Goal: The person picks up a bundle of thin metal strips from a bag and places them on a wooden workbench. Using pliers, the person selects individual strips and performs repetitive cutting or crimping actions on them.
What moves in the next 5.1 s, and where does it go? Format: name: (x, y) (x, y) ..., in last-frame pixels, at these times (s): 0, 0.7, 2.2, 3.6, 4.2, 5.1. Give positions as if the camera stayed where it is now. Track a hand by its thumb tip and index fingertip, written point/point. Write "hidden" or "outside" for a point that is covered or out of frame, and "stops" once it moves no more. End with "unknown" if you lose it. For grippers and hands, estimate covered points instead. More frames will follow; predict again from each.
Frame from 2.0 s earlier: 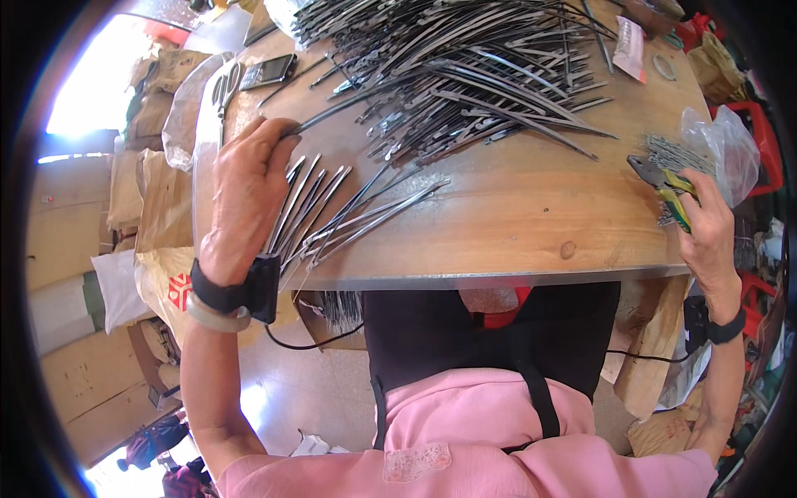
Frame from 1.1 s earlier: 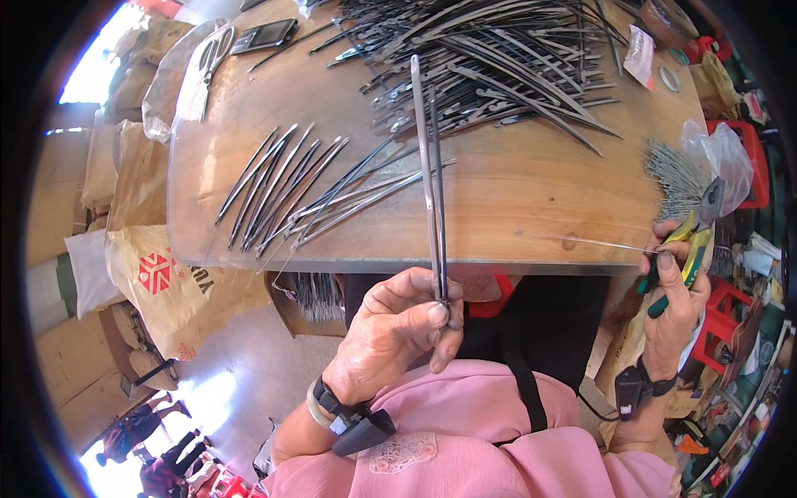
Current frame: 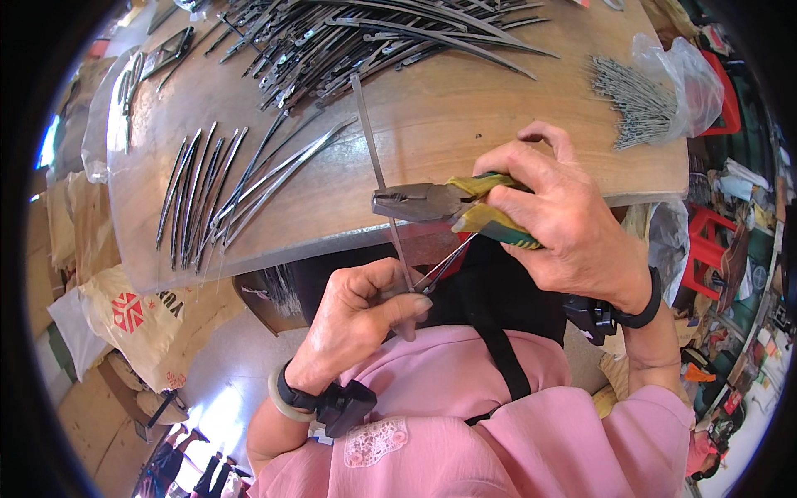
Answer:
yellow and green pliers: (458, 205) (443, 236) (486, 179) (660, 91) (604, 94) (579, 119)
hinged pair of metal strips: (405, 261) (411, 258) (318, 224) hidden hidden hidden
left hand: (425, 303)/(427, 297) (446, 264)/(451, 281) (253, 238)/(254, 220) (280, 102)/(284, 74) (290, 94)/(294, 67) (178, 173)/(178, 153)
right hand: (508, 238)/(505, 209) (505, 240)/(503, 221) (468, 237)/(470, 210) (659, 125)/(657, 112) (636, 131)/(638, 115) (620, 150)/(621, 136)

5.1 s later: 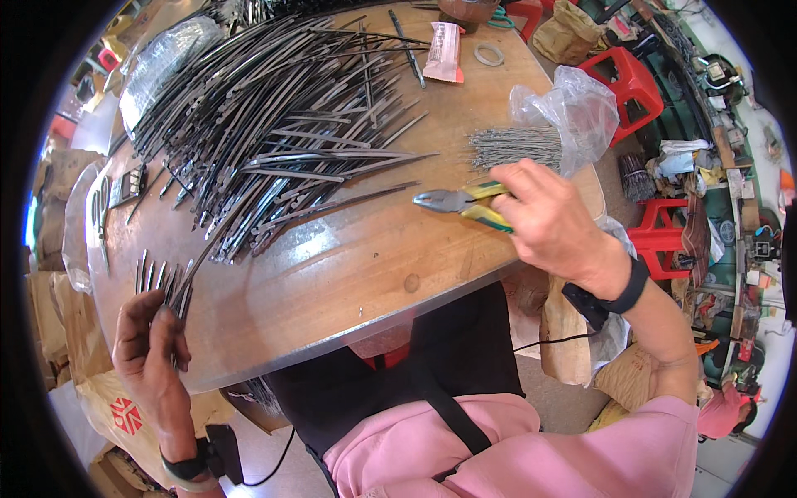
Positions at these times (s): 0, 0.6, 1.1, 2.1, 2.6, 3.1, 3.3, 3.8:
yellow and green pliers: (466, 203) (603, 127) (461, 239) (406, 291) (379, 312) (360, 339) (357, 347) (413, 345)
hinged pair of metal strips: (205, 249) (269, 354) (338, 345) (347, 360) (344, 365) (341, 412) (342, 371) (348, 366)
thin metal wire: hidden (443, 241) (383, 328) (384, 354) (379, 357) (366, 378) hidden hidden
left hand: (162, 313)/(159, 295) (290, 402)/(300, 343) (350, 359)/(348, 344) (367, 380)/(367, 377) (372, 388)/(373, 381) (341, 387)/(359, 366) (370, 375)/(380, 374) (338, 369)/(345, 361)
right hand: (511, 215)/(508, 203) (533, 200)/(518, 161) (446, 293)/(439, 279) (418, 334)/(413, 324) (425, 331)/(412, 314) (413, 353)/(395, 339) (407, 353)/(390, 342) (432, 376)/(413, 348)

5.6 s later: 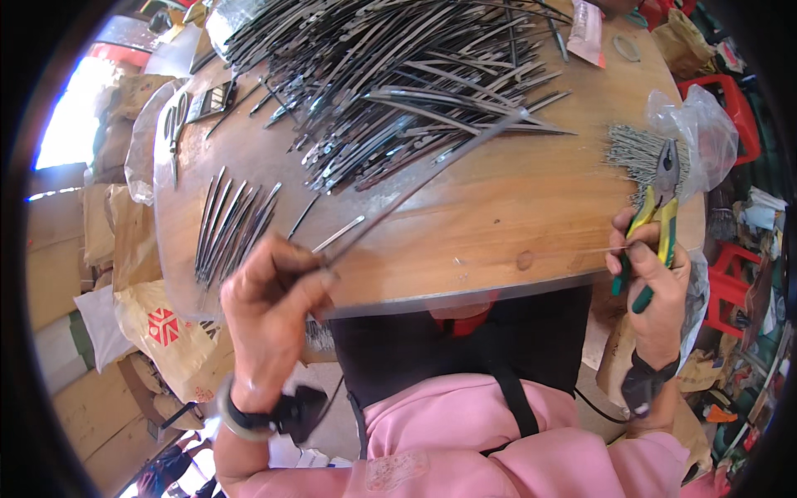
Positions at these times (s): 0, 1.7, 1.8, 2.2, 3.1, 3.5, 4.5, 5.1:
yellow and green pliers: (658, 212) (572, 258) (549, 271) (466, 304) (506, 331) (430, 318) (676, 211) (620, 236)
hinged pair of metal strips: (417, 187) (440, 328) (446, 328) (438, 340) (436, 344) (360, 314) (318, 292) (318, 292)
thin metal wire: (585, 250) (491, 325) (486, 329) (461, 348) hidden hidden hidden hidden
thin metal wire: hidden hidden hidden hidden hidden hidden (569, 238) (531, 345)
left hand: (324, 275)/(313, 264) (450, 364)/(449, 362) (453, 373)/(452, 371) (444, 384)/(451, 368) (423, 348)/(420, 341) (378, 318)/(370, 321) (321, 190)/(313, 172) (346, 371)/(345, 368)
right hand: (637, 249)/(629, 240) (555, 313)/(566, 287) (538, 315)/(546, 289) (513, 326)/(507, 310) (503, 375)/(496, 344) (467, 363)/(476, 329) (616, 252)/(626, 232) (620, 286)/(607, 270)

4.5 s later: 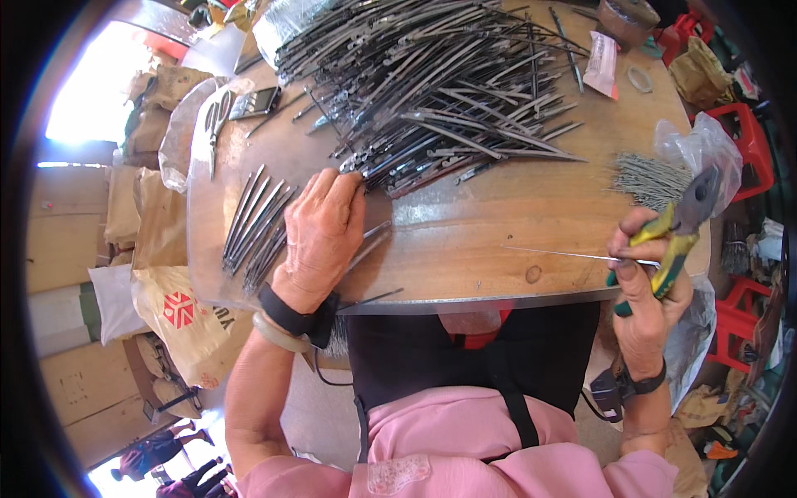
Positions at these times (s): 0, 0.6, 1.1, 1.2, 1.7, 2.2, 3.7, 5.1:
yellow and green pliers: (673, 232) (622, 255) (620, 276) (581, 292) (486, 305) (458, 330) (489, 300) (572, 161)
hinged pair of metal strips: hidden (442, 316) (431, 338) (439, 337) (432, 341) (437, 338) (351, 242) hidden
thin metal wire: (575, 254) (537, 352) (505, 339) (498, 339) (475, 347) hidden hidden hidden
left hand: (361, 195)/(355, 178) (364, 358)/(363, 356) (444, 366)/(448, 351) (452, 371)/(457, 358) (446, 377)/(459, 345) (461, 352)/(467, 356) (344, 296)/(311, 251) (369, 291)/(356, 294)
right hand: (617, 268)/(627, 251) (620, 299)/(609, 286) (573, 324)/(574, 307) (544, 334)/(552, 314) (528, 332)/(521, 313) (505, 346)/(500, 332) (473, 343)/(491, 317) (607, 188)/(608, 182)

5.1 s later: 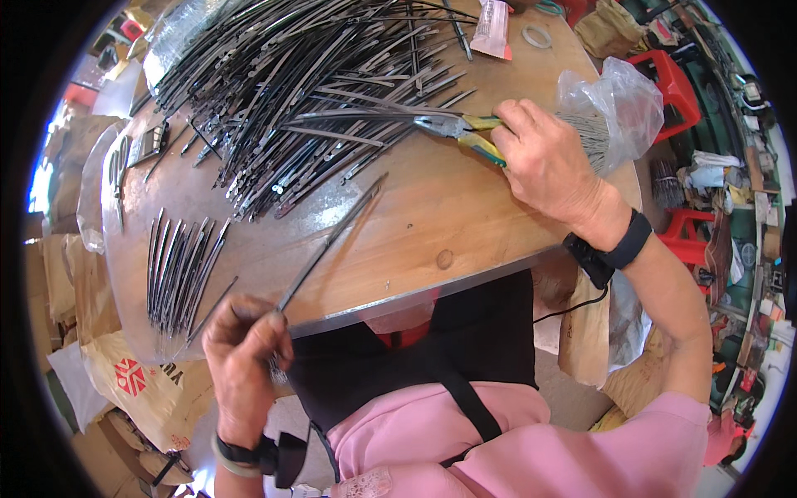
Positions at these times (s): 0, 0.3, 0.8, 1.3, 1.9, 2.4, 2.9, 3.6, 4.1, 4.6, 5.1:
yellow and green pliers: (466, 131) (468, 117) (641, 162) (564, 217) (480, 205) (493, 182) (386, 269) (375, 320) (446, 314) (367, 323) (514, 66)
hinged pair of metal strips: (326, 247) (359, 266) (316, 281) (298, 270) (313, 294) (346, 328) (356, 338) (373, 335) (369, 339) (308, 314) (240, 277)
thin metal wire: hidden hidden (518, 206) (500, 263) (442, 335) (405, 302) (385, 329) hidden hidden hidden hidden
left hand: (277, 317)/(266, 324) (309, 334)/(304, 324) (311, 382)/(315, 322) (353, 333)/(351, 319) (346, 340)/(347, 328) (364, 365)/(361, 362) (374, 376)/(371, 371) (401, 346)/(405, 350) (361, 333)/(362, 333) (317, 324)/(307, 331) (222, 315)/(201, 290)
right hand: (510, 151)/(510, 144) (519, 142)/(515, 132) (597, 191)/(597, 180) (578, 256)/(563, 246) (505, 241)/(494, 230) (459, 260)/(463, 236) (421, 299)/(409, 278) (433, 322)/(413, 312) (460, 357)/(441, 322) (410, 359)/(405, 327) (541, 88)/(536, 76)

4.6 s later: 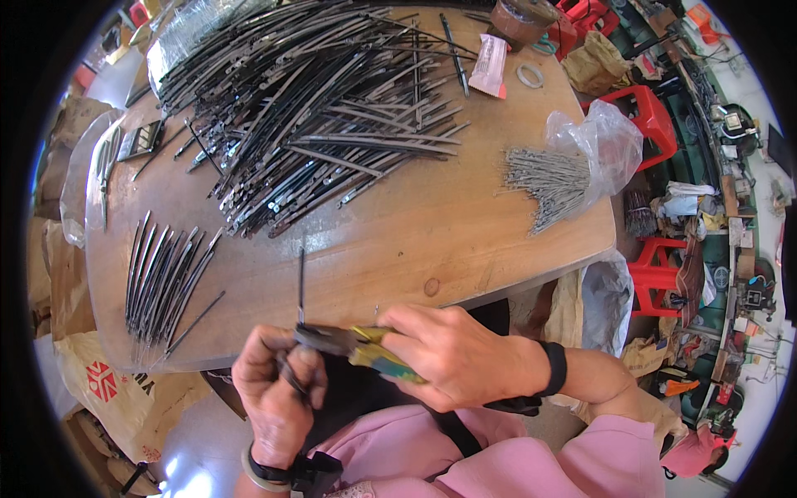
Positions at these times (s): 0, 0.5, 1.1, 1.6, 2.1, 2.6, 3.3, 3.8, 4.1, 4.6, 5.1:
yellow and green pliers: (355, 346) (506, 104) (616, 219) (567, 251) (556, 238) (482, 295) (383, 349) (441, 326) (409, 356) (412, 305) (430, 301)
hinged pair of metal strips: (299, 336) (226, 294) (234, 308) stops
hinged pair of metal strips: hidden hidden (405, 166) (338, 316) (256, 336) (351, 357) (350, 399) (348, 337) (365, 362) (224, 353) (131, 305)
thin metal wire: hidden hidden (514, 246) (490, 296) (465, 342) (413, 354) (378, 386) hidden hidden hidden hidden
left hand: (309, 346)/(296, 353) (206, 331)/(186, 303) (359, 221)/(352, 212) (280, 372)/(286, 365) (303, 429)/(308, 342) (383, 392)/(379, 376) (351, 389)/(363, 356) (347, 361)/(359, 365) (346, 369)/(353, 364) (218, 336)/(225, 336) (169, 361)/(156, 338)
right hand: (396, 382)/(393, 351) (528, 126)/(525, 114) (575, 250)/(574, 237) (579, 272)/(566, 267) (555, 287)/(543, 269) (462, 327)/(468, 300) (431, 350)/(425, 341) (435, 360)/(443, 333) (431, 394)/(421, 362) (406, 349)/(410, 316) (414, 348)/(426, 314)

